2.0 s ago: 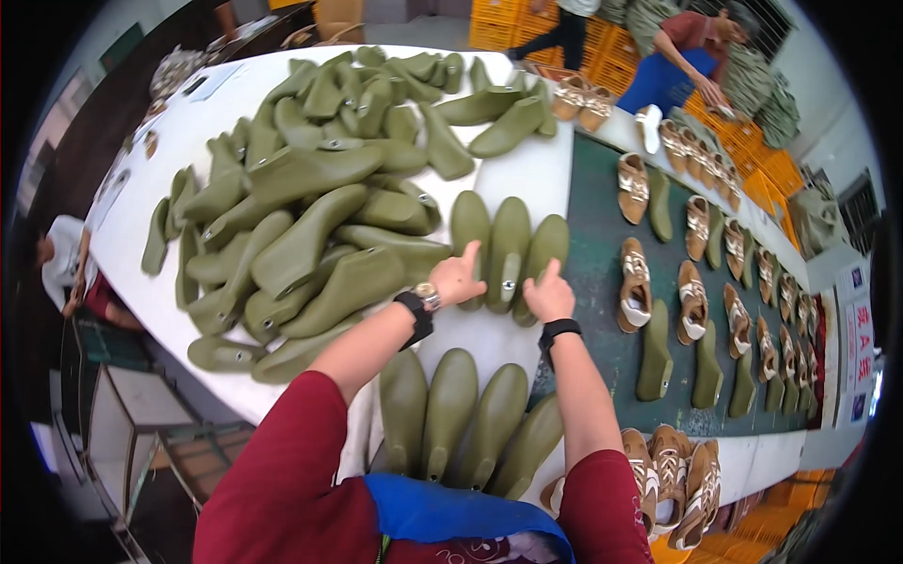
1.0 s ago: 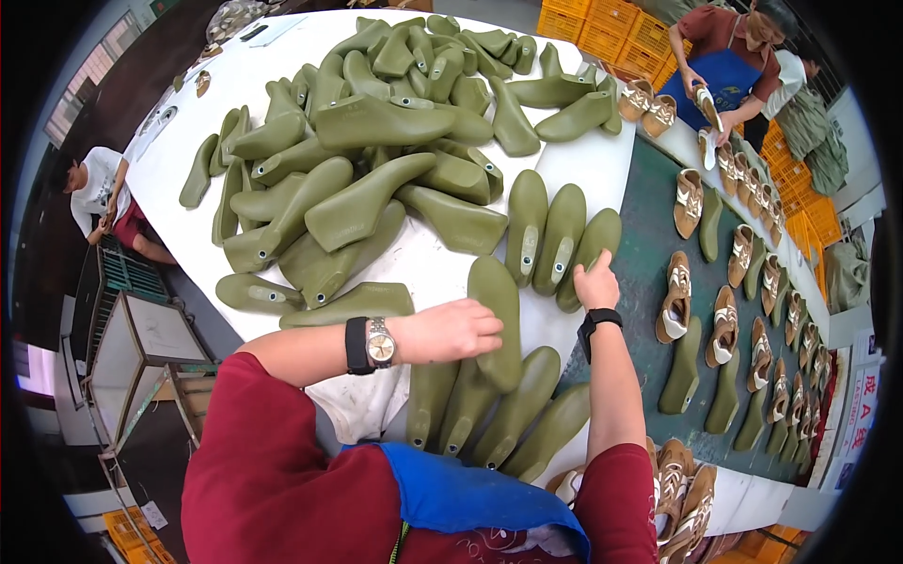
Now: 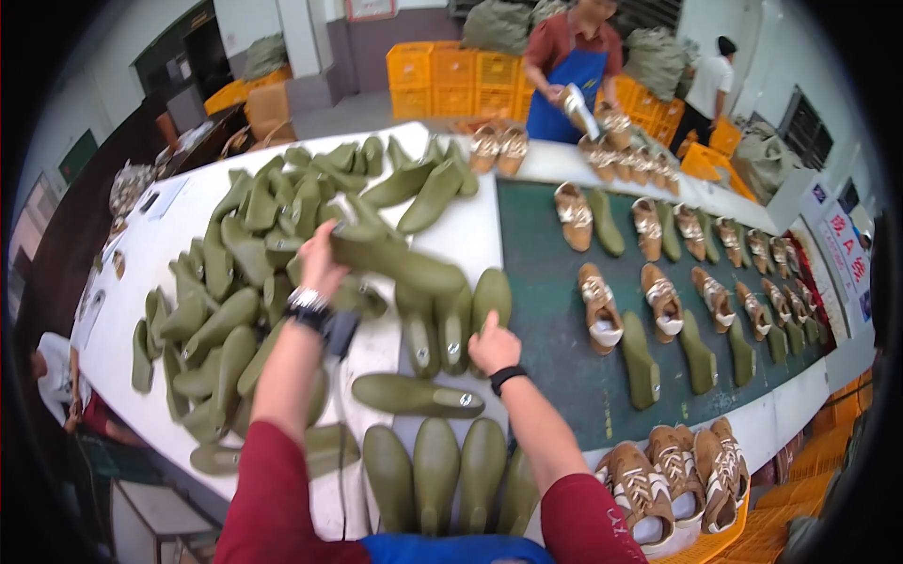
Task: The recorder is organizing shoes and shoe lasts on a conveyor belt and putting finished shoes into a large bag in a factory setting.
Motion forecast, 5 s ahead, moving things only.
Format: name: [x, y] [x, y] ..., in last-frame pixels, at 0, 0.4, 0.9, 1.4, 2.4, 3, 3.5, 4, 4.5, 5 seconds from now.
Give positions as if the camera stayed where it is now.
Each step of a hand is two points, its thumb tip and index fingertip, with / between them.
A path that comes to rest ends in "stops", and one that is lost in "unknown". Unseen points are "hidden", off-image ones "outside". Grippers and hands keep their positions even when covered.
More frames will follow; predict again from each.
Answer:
green shoe last: [399, 264] [459, 250] stops
green shoe last: [295, 270] [325, 258] [327, 270] [327, 270] [327, 270] [327, 270] [327, 270] [345, 271] [366, 312] [367, 313]
green shoe last: [275, 351] [277, 348] [279, 345] [330, 260] [469, 219] stops
green shoe last: [347, 303] [347, 303] [347, 303] [347, 303] [341, 311] [328, 339] [418, 204] [415, 255] stops
left hand: [335, 224]/[333, 226] [368, 245]/[361, 231] [350, 332]/[354, 302] [282, 262]/[277, 256] [373, 357]/[371, 346] [305, 348]/[312, 332] [400, 225]/[400, 198] [358, 286]/[349, 260] [372, 342]/[355, 325] [374, 330]/[353, 309]
right hand: [477, 336]/[495, 313] [479, 334]/[499, 311] [475, 336]/[493, 313] [476, 334]/[495, 311] [475, 332]/[494, 309] [468, 332]/[488, 310] [468, 341]/[488, 319] [470, 334]/[491, 311] [468, 334]/[488, 311] [453, 335]/[481, 313]

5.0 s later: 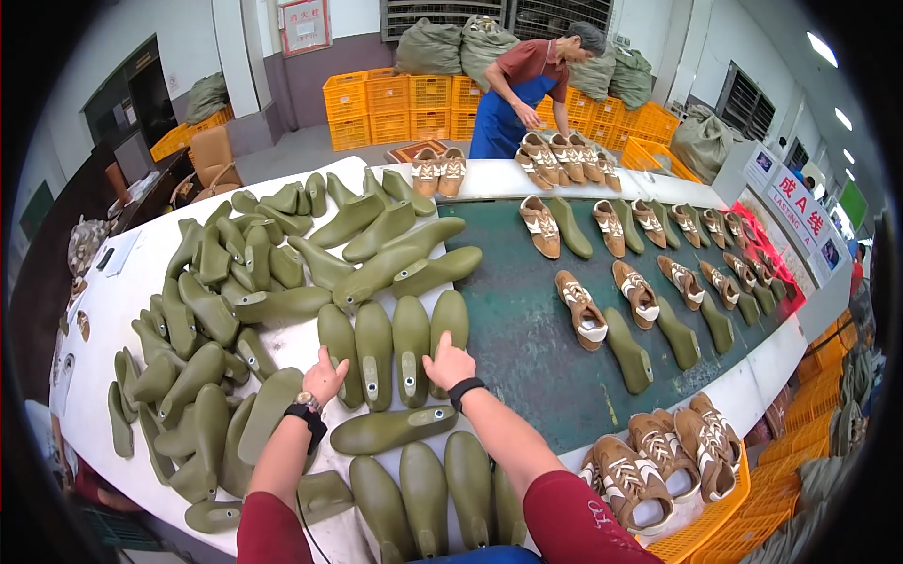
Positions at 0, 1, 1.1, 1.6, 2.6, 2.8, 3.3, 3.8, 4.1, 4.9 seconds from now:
green shoe last: [268, 413] [275, 396] [275, 394] [313, 371] [323, 374] stops
green shoe last: hidden [307, 464] [307, 464] [299, 453] [284, 431] [296, 389] [293, 405] stops
green shoe last: [322, 496] [322, 496] [322, 496] [322, 496] [322, 496] [322, 496] [339, 499] [333, 523] [350, 518] [355, 513]
green shoe last: [509, 505] [509, 505] [509, 505] [509, 505] [509, 505] [509, 505] [509, 505] [509, 505] [532, 497] [534, 490]
left hand: [346, 367]/[321, 349] [262, 411]/[273, 405] [260, 407]/[275, 402] [296, 375]/[316, 381] [273, 430]/[262, 435] [304, 403]/[288, 408] [345, 520]/[336, 466] [348, 545]/[326, 520] [375, 544]/[335, 515] [281, 352]/[249, 334]
right hand: [426, 361]/[450, 335] [566, 554]/[556, 529] [566, 557]/[557, 531] outside/[541, 542] outside/[542, 551] outside/[528, 557] outside/[517, 556] outside/[523, 545] [533, 523]/[543, 493] [528, 535]/[535, 506]

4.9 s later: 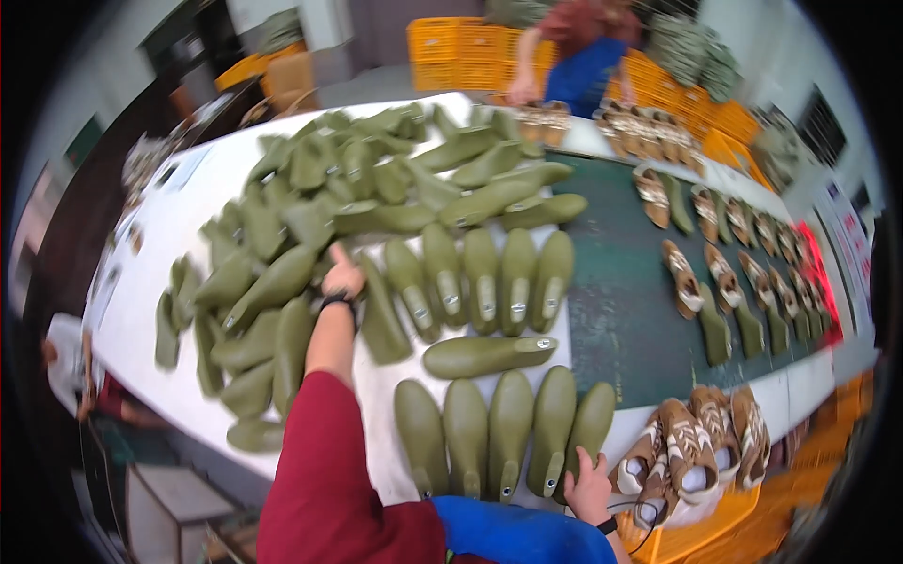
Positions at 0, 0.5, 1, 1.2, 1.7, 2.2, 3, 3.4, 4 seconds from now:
green shoe last: [336, 261] [349, 230] [456, 166] [458, 165] [458, 165] [458, 165] hidden hidden hidden
green shoe last: [552, 279] [552, 279] [552, 279] [552, 279] [553, 267] [620, 292] [660, 311] stops
left hand: [361, 264]/[329, 243] [306, 229]/[316, 240] [427, 197]/[417, 185] [432, 279]/[434, 255] [497, 482]/[505, 445] [469, 486]/[480, 445] [483, 506]/[503, 470] [557, 534]/[593, 506] [647, 490]/[649, 428]
right hand: [569, 477]/[583, 449] [567, 473]/[579, 447] [564, 478]/[576, 452] [566, 473]/[582, 444] [527, 299]/[539, 272] [632, 319]/[621, 300] [676, 443]/[676, 430] [680, 495]/[686, 484] [639, 542]/[654, 532]

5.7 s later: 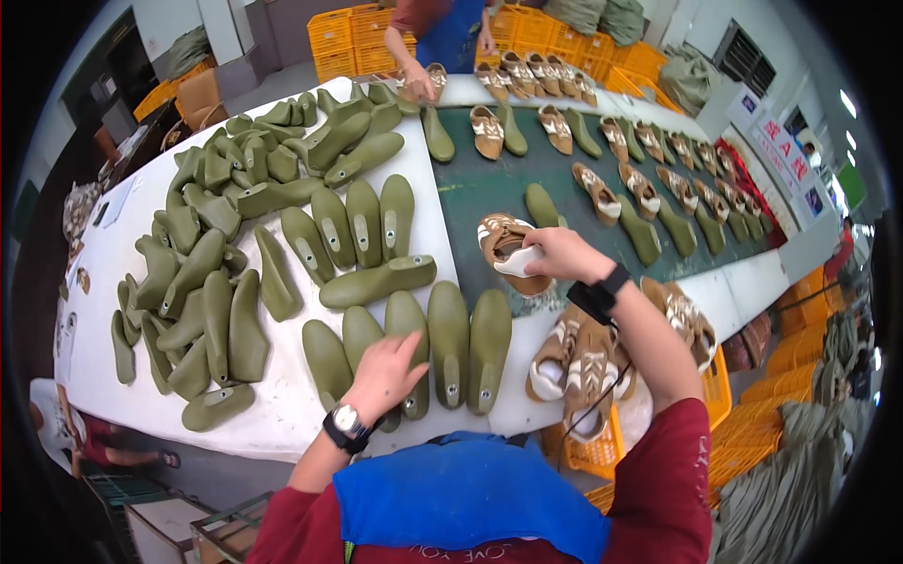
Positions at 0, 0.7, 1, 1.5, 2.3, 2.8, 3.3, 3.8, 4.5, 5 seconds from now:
brown and white sneaker: [514, 254] [517, 186] stops
green shoe last: [247, 329] [247, 329] [247, 329] [242, 321] [262, 323] [265, 296] [359, 170] [341, 164] hidden hidden
left hand: [422, 370]/[416, 334] [383, 400]/[364, 373] [380, 409]/[362, 376] [274, 357]/[246, 328] [295, 360]/[256, 337] [211, 302]/[234, 299] [335, 167]/[339, 174] [305, 206]/[309, 188] [479, 361]/[524, 340] [574, 527]/[593, 525]
right hand: [531, 273]/[528, 251] [483, 264]/[470, 245] [490, 383]/[465, 360] [469, 385]/[473, 349] [462, 393]/[473, 371] [450, 435]/[463, 407] [509, 502]/[510, 500] [516, 493]/[516, 495] [531, 555]/[530, 553] outside

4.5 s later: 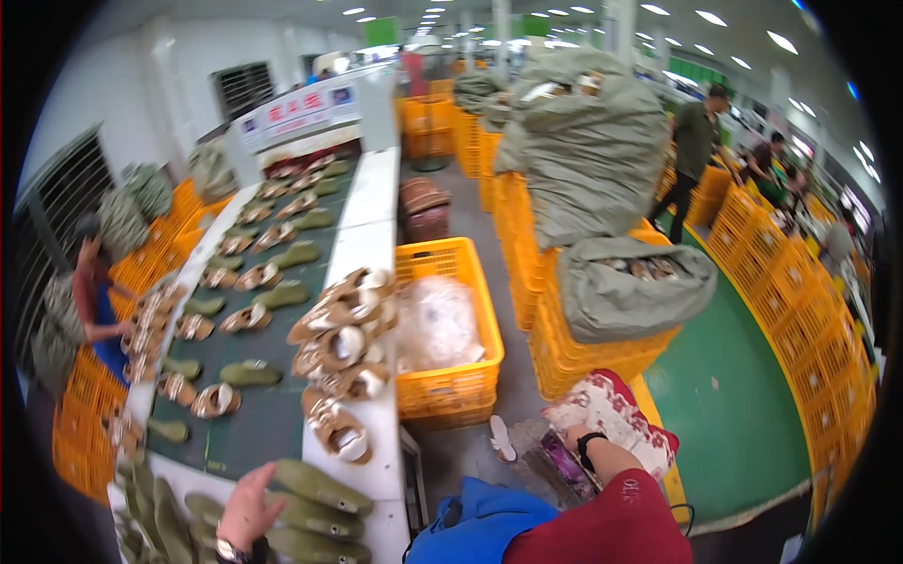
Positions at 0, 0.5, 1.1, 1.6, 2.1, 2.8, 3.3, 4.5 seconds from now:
brown and white sneaker: [502, 439] [502, 439] [502, 439] [496, 436] [522, 420] outside outside [305, 543]
left hand: [284, 503]/[271, 468] [504, 426]/[510, 404] [489, 467]/[476, 464] [494, 456]/[488, 461] [517, 443]/[512, 446] outside outside [490, 541]/[482, 544]
right hand: [568, 443]/[568, 442] [645, 431]/[657, 424] [629, 449]/[641, 432] [630, 455]/[648, 441] [581, 405]/[589, 385] [414, 556]/[377, 546] outside [332, 532]/[305, 536]

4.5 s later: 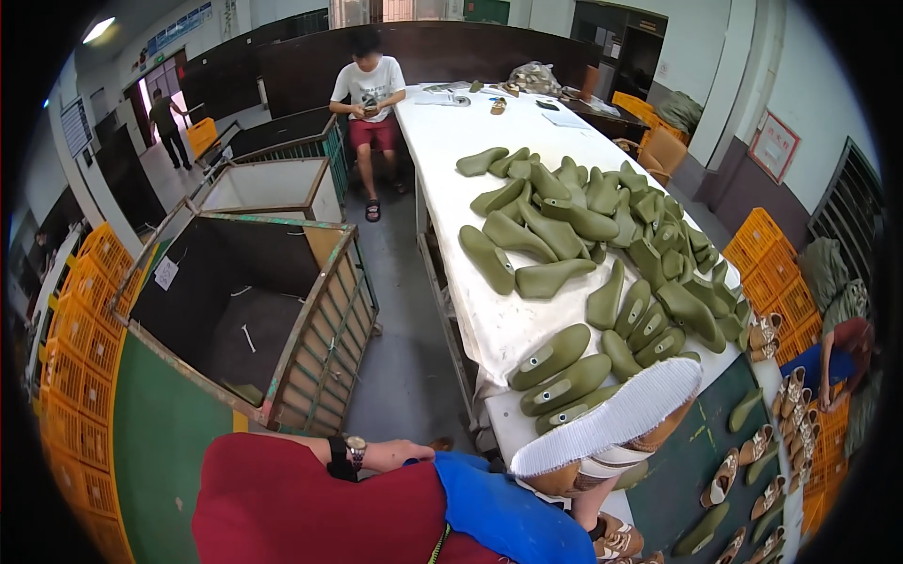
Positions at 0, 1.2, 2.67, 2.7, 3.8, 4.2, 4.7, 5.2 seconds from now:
brown and white sneaker: [607, 427] [616, 424] [693, 437] [693, 437] [715, 432] stops
green shoe last: [608, 472] [608, 472] [608, 472] [608, 472] [608, 472] [633, 465] [685, 492] [702, 477]
left hand: [426, 468]/[433, 462] [576, 432]/[614, 421] [537, 431]/[575, 409] [536, 432]/[575, 410] [548, 423]/[586, 404] [547, 424]/[581, 406] [544, 427]/[574, 409] [560, 428]/[591, 407]
right hand: [583, 446]/[604, 427] [598, 431]/[624, 413] [660, 455]/[667, 453] [660, 456]/[666, 453] [594, 488]/[609, 477] [625, 472]/[624, 470] [661, 504]/[663, 499] [620, 428]/[625, 416]

